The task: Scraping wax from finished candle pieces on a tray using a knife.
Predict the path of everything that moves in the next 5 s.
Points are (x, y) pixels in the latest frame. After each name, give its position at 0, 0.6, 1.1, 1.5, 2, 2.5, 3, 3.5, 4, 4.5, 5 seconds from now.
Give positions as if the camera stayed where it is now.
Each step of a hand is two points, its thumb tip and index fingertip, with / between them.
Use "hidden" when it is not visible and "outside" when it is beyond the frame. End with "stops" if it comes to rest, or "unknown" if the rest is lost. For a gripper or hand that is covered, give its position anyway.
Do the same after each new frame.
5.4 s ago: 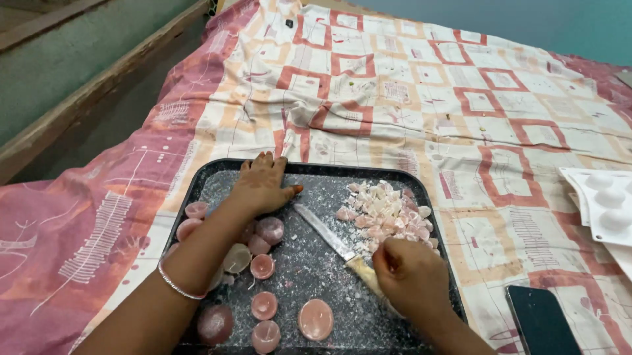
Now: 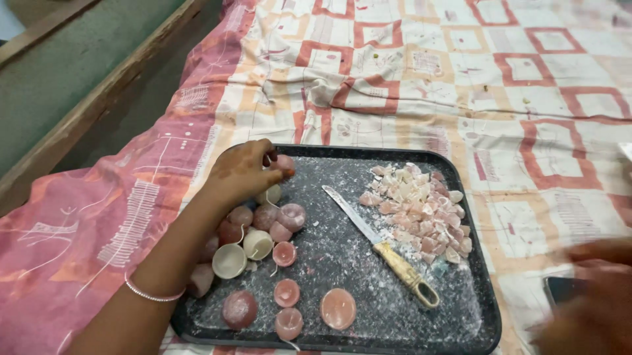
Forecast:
knife with cream handle: (376, 242) (371, 237) (386, 223) (370, 231) (374, 229) (367, 235) (365, 235) (366, 237) (384, 220) (378, 225) (375, 229)
pink dome-shaped candle: (282, 166) (289, 177) (325, 194) (304, 185) (335, 230) (335, 229) (334, 229) (336, 227) (358, 226) stops
left hand: (290, 175)/(273, 161) (283, 189)/(286, 162) (328, 224)/(335, 184) (294, 197)/(305, 169) (313, 225)/(332, 182) (324, 233)/(331, 177) (324, 238)/(330, 187) (323, 238)/(333, 190) (322, 221)/(313, 203) (324, 226)/(342, 209) (322, 215)/(332, 202)
right hand: (429, 326)/(443, 288) (386, 276)/(386, 244) (413, 247)/(411, 234) (407, 249)/(401, 239) (398, 259)/(397, 241) (387, 266)/(389, 245) (382, 265)/(387, 242) (380, 271)/(385, 245) (395, 255)/(406, 232) (394, 257)/(402, 233) (394, 261)/(403, 242)

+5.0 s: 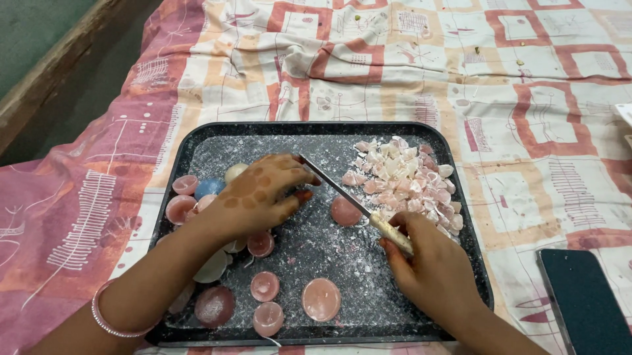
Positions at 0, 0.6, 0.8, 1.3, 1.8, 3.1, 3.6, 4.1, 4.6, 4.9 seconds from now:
knife with cream handle: (364, 211) (370, 214) (370, 217) (371, 218) (343, 237) (344, 245) (344, 246) (353, 244) (381, 205) (374, 208)
left hand: (307, 199)/(317, 184) (302, 196)/(310, 180) (299, 195)/(309, 181) (300, 185)/(293, 181) (280, 154)/(262, 125) (291, 177)/(266, 150) (285, 177)/(267, 152) (274, 176)/(271, 153) (280, 175)/(272, 158) (283, 173)/(272, 157)
right hand: (385, 244)/(394, 224) (386, 246)/(389, 222) (386, 247)/(387, 224) (383, 249)/(385, 230) (374, 274)/(368, 233) (367, 290)/(353, 244) (368, 290)/(355, 244) (378, 285)/(364, 239) (399, 242)/(401, 209) (395, 240)/(398, 210)

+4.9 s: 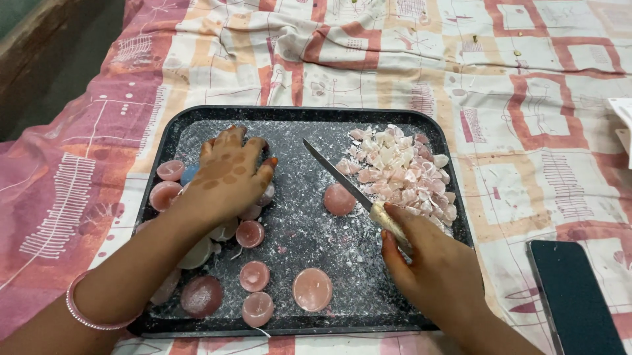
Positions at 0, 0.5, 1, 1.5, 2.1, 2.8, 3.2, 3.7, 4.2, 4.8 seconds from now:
knife with cream handle: (366, 203) (368, 213) (357, 224) (363, 221) (359, 227) (362, 224) (364, 221) (365, 227) (364, 232) (363, 238)
left hand: (272, 164)/(262, 147) (274, 168)/(262, 146) (314, 139)/(293, 98) (369, 123)/(330, 115) (371, 136)/(333, 116) (376, 142)/(333, 105) (380, 135)/(337, 103) (384, 137)/(336, 114) (386, 139)/(333, 113) (392, 132)/(336, 108)
right hand: (387, 237)/(392, 206) (385, 247)/(390, 226) (374, 254)/(386, 247) (378, 254)/(390, 248) (371, 253)/(382, 246) (370, 248)/(381, 258) (372, 241)/(383, 256) (375, 246)/(383, 251) (374, 257)/(383, 256) (376, 259)/(387, 256)

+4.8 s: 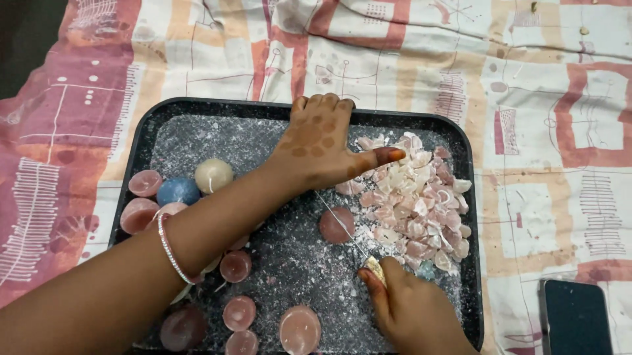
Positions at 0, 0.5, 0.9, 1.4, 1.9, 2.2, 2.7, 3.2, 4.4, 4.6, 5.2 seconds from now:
knife with cream handle: (360, 251) (364, 255) (360, 254) (359, 245) (354, 241) (402, 215) (390, 222) (391, 223) (407, 226) (410, 230) (401, 242)
pink dome-shaped candle: (337, 225) (337, 225) (337, 225) (337, 225) (337, 225) (377, 190) (363, 201) (356, 199) (358, 203) (360, 210) (370, 256)
left hand: (403, 159)/(346, 109) (403, 163)/(347, 104) (404, 168)/(347, 103) (398, 171)/(347, 112) (390, 142)/(355, 91) (382, 188)/(340, 122) (376, 212)/(374, 184) (363, 216)/(365, 176) (348, 193)/(365, 207) (362, 215)/(371, 205) (391, 279)/(390, 244)
right hand: (371, 277)/(383, 270) (371, 277)/(388, 275) (370, 283)/(386, 277) (364, 270)/(381, 273) (359, 265)/(375, 268) (402, 236)/(389, 257) (407, 238)/(385, 262) (412, 239)/(383, 267) (415, 240)/(408, 224) (384, 248)/(412, 221) (369, 273)/(406, 257)

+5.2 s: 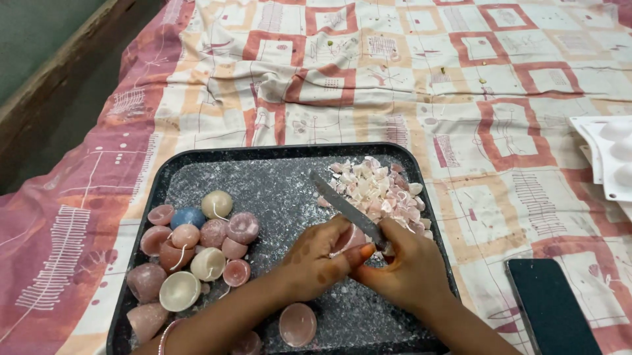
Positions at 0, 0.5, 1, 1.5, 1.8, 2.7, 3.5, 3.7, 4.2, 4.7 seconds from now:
knife with cream handle: (373, 231) (361, 237) (358, 228) (365, 226) (364, 232) (354, 228) (346, 225) (347, 226) (342, 229) (362, 201)
pink dome-shaped candle: (349, 241) (345, 253) (341, 244) (350, 246) (346, 252) (340, 246) (337, 238) (336, 241) (333, 240) (349, 206)
left hand: (368, 252)/(364, 233) (353, 271)/(349, 255) (360, 260)/(352, 248) (360, 216)/(376, 206) (349, 187)/(350, 219) (320, 176)/(324, 219) (307, 171)/(319, 184) (313, 174)/(317, 211) (309, 177)/(309, 215) (377, 204)/(376, 188)
right hand: (353, 263)/(380, 244) (346, 273)/(377, 259) (347, 266)/(373, 249) (335, 270)/(368, 249) (335, 269)/(364, 241) (329, 266)/(359, 243) (326, 256)/(357, 241) (329, 261)/(352, 240) (330, 262)/(356, 252) (355, 235)/(378, 227)

